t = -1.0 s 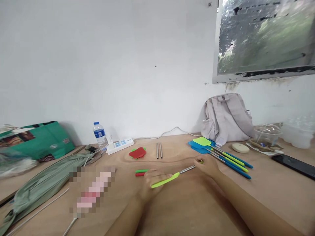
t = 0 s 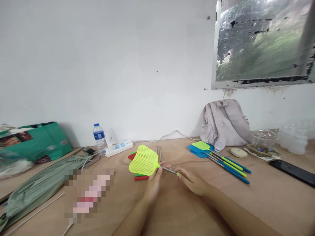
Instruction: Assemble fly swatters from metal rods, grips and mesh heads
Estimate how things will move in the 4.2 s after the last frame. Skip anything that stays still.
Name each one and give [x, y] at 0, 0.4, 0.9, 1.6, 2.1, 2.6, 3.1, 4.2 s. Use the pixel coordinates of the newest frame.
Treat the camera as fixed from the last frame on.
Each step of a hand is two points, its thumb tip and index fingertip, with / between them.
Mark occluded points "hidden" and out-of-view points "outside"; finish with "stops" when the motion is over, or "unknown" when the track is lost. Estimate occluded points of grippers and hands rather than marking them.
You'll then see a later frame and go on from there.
lime-yellow telescopic fly swatter: [162, 168] [164, 170] [167, 173] [149, 165] [150, 165] [142, 167] [144, 168] [150, 168]
left hand: [163, 167]/[166, 163] [166, 168]/[167, 171] [166, 167]/[167, 170] [137, 155]/[139, 157] [135, 155]/[137, 157] [120, 159]/[121, 161] [113, 163]/[111, 168] [97, 167]/[94, 175]
right hand: [179, 176]/[175, 177] [171, 176]/[165, 173] [171, 174]/[171, 181] [172, 174]/[169, 177] [173, 173]/[170, 176] [175, 174]/[171, 172] [180, 171]/[174, 168] [200, 166]/[199, 167]

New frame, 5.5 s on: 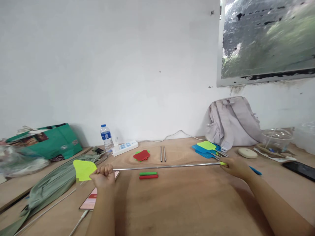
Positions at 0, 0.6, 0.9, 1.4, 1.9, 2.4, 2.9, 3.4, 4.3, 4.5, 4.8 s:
lime-yellow telescopic fly swatter: [158, 167] [157, 167] [159, 167] [165, 168] [168, 168] [163, 167] [163, 169] [166, 167] [167, 163] stops
left hand: [94, 166]/[97, 174] [94, 168]/[94, 175] [96, 168]/[96, 174] [101, 167]/[101, 174] [98, 167]/[101, 176] [96, 171]/[99, 178] [83, 175]/[93, 178] [84, 173]/[88, 165] [112, 166]/[116, 156] [116, 164]/[119, 155] [129, 160]/[132, 151]
right hand: [223, 165]/[226, 169] [224, 162]/[227, 166] [226, 163]/[231, 166] [231, 165]/[235, 169] [232, 164]/[233, 166] [227, 163]/[228, 163] [224, 165]/[223, 166] [228, 165]/[232, 169] [217, 162]/[223, 167] [213, 164]/[218, 167] [201, 168]/[205, 172]

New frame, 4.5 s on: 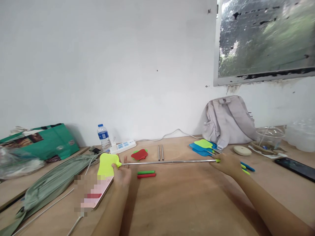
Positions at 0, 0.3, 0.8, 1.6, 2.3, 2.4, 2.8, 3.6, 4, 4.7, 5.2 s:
lime-yellow telescopic fly swatter: [165, 162] [163, 163] [176, 161] [179, 166] [179, 166] [179, 167] [180, 167] [179, 171] [180, 172] [178, 163] [213, 151]
left hand: [113, 164]/[117, 154] [127, 159]/[130, 150] [137, 155]/[135, 148] [150, 165]/[149, 160] [153, 166]/[152, 160] [153, 166]/[153, 160] [153, 167]/[152, 162] [167, 171]/[166, 166] [169, 173]/[167, 167] [136, 159]/[137, 158] [144, 164]/[145, 165]
right hand: [209, 161]/[214, 164] [198, 166]/[201, 169] [203, 165]/[205, 169] [208, 163]/[212, 168] [208, 165]/[213, 170] [208, 166]/[213, 170] [207, 167]/[212, 172] [196, 172]/[199, 175] [197, 174]/[198, 177] [202, 169]/[198, 167] [224, 155]/[221, 152]

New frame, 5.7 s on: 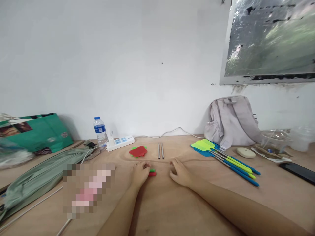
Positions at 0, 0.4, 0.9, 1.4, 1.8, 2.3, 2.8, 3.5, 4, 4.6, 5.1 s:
telescopic metal rod: [163, 150] [162, 151] [176, 153] [201, 177] [206, 177] [211, 192] [197, 172] [192, 175] [203, 172] [199, 160] [186, 162]
red handle grip: [152, 174] [152, 174] [153, 175] [166, 171] [170, 179] [188, 194] [178, 180] [171, 179] [180, 179] [188, 176] [194, 176]
red mesh swatter head: [138, 152] [138, 152] [138, 152] [138, 152] [138, 152] [138, 152] [138, 152] [138, 152] [138, 152] [140, 152] [131, 151]
right hand: [173, 173]/[170, 167] [166, 160]/[165, 158] [179, 154]/[176, 154] [196, 171]/[188, 176] [195, 174]/[191, 175] [185, 187]/[181, 183] [180, 172]/[183, 179] [187, 167]/[194, 182] [181, 171]/[186, 182] [187, 168]/[189, 171] [185, 170]/[191, 172]

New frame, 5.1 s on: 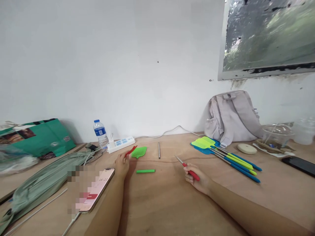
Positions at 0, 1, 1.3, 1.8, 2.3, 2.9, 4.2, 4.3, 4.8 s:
telescopic metal rod: [181, 162] [183, 155] [180, 163] [180, 167] [178, 165] [180, 167] [175, 168] [175, 165] [177, 161]
red handle grip: [193, 175] [199, 160] [199, 164] [197, 167] [197, 166] [199, 167] [196, 168] [201, 164] [215, 162]
red mesh swatter head: [130, 152] [156, 169] [153, 166] [153, 166] [153, 167] [153, 168] [143, 166] [137, 163] [121, 160]
left hand: [127, 155]/[130, 151] [153, 163]/[154, 163] [149, 161]/[150, 158] [149, 160]/[150, 158] [150, 160]/[151, 158] [157, 169]/[156, 164] [162, 171]/[165, 171] [154, 169]/[158, 169] [135, 166]/[140, 165]
right hand: [184, 169]/[190, 171] [196, 164]/[193, 160] [196, 169]/[191, 165] [197, 170]/[190, 166] [196, 169]/[191, 166] [197, 171]/[191, 167] [192, 169]/[191, 174] [197, 167]/[195, 170] unknown

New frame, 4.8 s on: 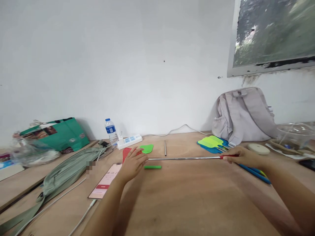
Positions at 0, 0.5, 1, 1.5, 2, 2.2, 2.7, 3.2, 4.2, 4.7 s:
telescopic metal rod: [183, 158] [180, 158] [182, 158] [185, 157] [190, 158] [189, 158] [186, 159] [187, 157] [197, 156] [197, 157]
red handle grip: [222, 160] [237, 159] [252, 154] [274, 153] hidden hidden hidden hidden [279, 158] [274, 158]
red mesh swatter head: [130, 155] [110, 154] [100, 164] [93, 161] [94, 163] [93, 163] [88, 164] [97, 162] [114, 153] [117, 155]
left hand: [143, 162]/[148, 161] [128, 160]/[132, 159] [137, 162]/[139, 164] [127, 160]/[130, 163] [126, 161]/[129, 165] [126, 161]/[128, 165] [124, 162]/[126, 165] [131, 161]/[130, 165] [108, 151]/[106, 143] [118, 154]/[111, 144]

